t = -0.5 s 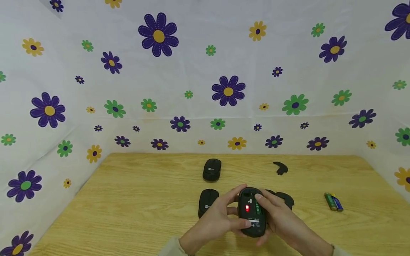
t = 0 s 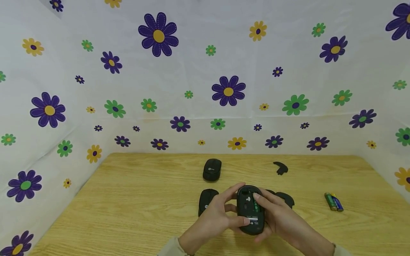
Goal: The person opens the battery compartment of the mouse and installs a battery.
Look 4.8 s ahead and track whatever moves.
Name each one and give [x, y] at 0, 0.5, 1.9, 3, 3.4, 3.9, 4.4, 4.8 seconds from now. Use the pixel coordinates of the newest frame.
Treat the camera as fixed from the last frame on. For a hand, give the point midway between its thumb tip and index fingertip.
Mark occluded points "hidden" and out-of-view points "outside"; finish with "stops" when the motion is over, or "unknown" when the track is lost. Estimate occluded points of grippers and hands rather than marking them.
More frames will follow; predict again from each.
black wireless mouse with red sensor light: [250, 210] [251, 210] [262, 180] [264, 167] stops
green AA battery: [256, 204] [257, 204] [266, 174] [268, 162] stops
left hand: [248, 198] [249, 199] [258, 171] [256, 167] stops
right hand: [249, 189] [252, 188] [260, 163] [269, 162] [269, 163] [270, 165] stops

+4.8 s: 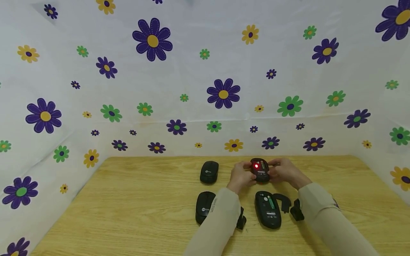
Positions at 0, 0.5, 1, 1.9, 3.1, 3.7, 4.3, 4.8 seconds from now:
left hand: [253, 169] [252, 169] [245, 166] [225, 170] [215, 180] [208, 184] [198, 190] [199, 196]
right hand: [268, 168] [270, 164] [268, 163] [256, 166] [228, 180] [221, 188] [218, 191] [217, 192]

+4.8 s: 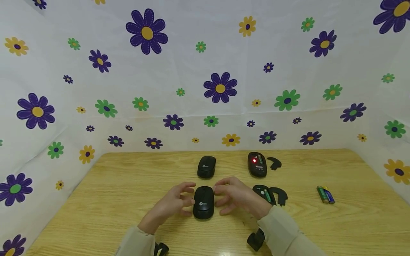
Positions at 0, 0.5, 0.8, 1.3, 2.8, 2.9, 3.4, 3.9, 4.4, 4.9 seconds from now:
black wireless mouse: [204, 203] [204, 203] [204, 202] [206, 196] [229, 195] [231, 195] [240, 197] stops
left hand: [197, 191] [198, 193] [198, 194] [201, 190] [221, 186] [224, 186] [232, 188] stops
right hand: [214, 186] [213, 189] [213, 191] [214, 188] [236, 184] [238, 184] [248, 186] stops

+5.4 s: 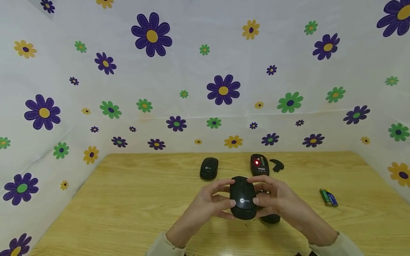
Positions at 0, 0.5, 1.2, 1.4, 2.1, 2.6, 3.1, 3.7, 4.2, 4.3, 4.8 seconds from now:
black wireless mouse: [243, 198] [243, 197] [243, 197] [244, 196] [244, 193] [244, 199] [244, 204] stops
black battery cover: hidden hidden hidden hidden [249, 179] [248, 183] [248, 187] stops
left hand: [235, 188] [234, 188] [235, 190] [235, 190] [237, 194] [238, 190] [240, 193] stops
right hand: [248, 186] [249, 186] [251, 188] [251, 191] [245, 195] [245, 184] [244, 186] stops

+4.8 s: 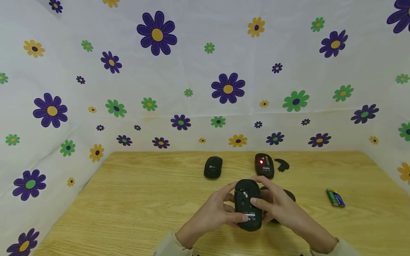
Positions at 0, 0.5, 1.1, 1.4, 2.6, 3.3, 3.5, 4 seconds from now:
black wireless mouse: [248, 206] [248, 206] [245, 209] [239, 208] [212, 203] [212, 203] [213, 204] [219, 205]
black battery cover: [252, 186] [251, 185] [251, 177] [255, 175] [248, 183] [246, 196] [246, 196] [251, 196]
left hand: [245, 195] [244, 196] [241, 198] [236, 197] [212, 193] [211, 194] [212, 194] [217, 196]
right hand: [247, 187] [249, 184] [251, 177] [256, 172] [250, 179] [246, 190] [247, 190] [253, 185]

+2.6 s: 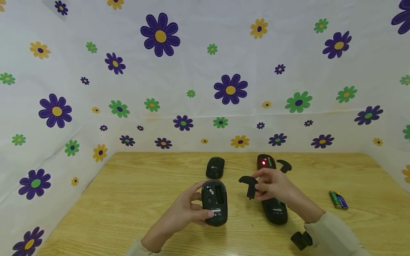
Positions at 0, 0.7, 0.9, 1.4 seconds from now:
black battery cover: [250, 184] [248, 197] [248, 197] [254, 197]
right hand: [252, 180] [248, 191] [249, 191] [255, 186]

